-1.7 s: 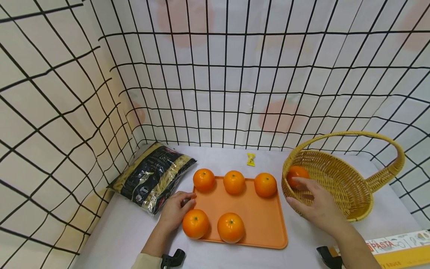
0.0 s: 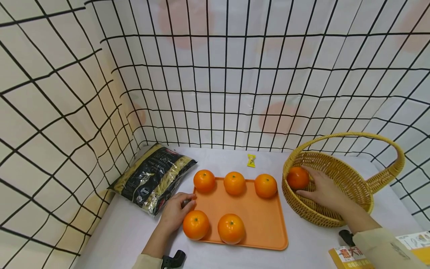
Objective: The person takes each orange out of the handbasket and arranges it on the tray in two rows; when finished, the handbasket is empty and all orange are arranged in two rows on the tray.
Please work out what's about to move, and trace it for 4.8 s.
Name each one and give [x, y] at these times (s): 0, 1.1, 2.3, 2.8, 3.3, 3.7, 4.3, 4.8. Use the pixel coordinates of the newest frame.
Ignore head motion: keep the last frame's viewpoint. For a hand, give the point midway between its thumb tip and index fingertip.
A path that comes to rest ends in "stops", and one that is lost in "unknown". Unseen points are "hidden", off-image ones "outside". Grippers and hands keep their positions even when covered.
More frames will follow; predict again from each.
orange: [298, 179] [298, 178] [301, 178] [306, 175] [308, 181] [308, 185] [295, 189] [282, 196]
right hand: [300, 179] [299, 177] [301, 175] [307, 172] [309, 178] [307, 180] [292, 184] [277, 190]

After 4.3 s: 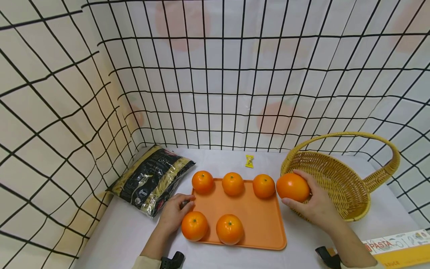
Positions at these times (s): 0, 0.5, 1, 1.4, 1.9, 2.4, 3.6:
orange: [292, 188] [279, 196] [267, 203] [264, 208] [267, 215] [271, 223] [273, 230]
right hand: [290, 183] [275, 190] [263, 199] [262, 199] [264, 205] [268, 215] [273, 226]

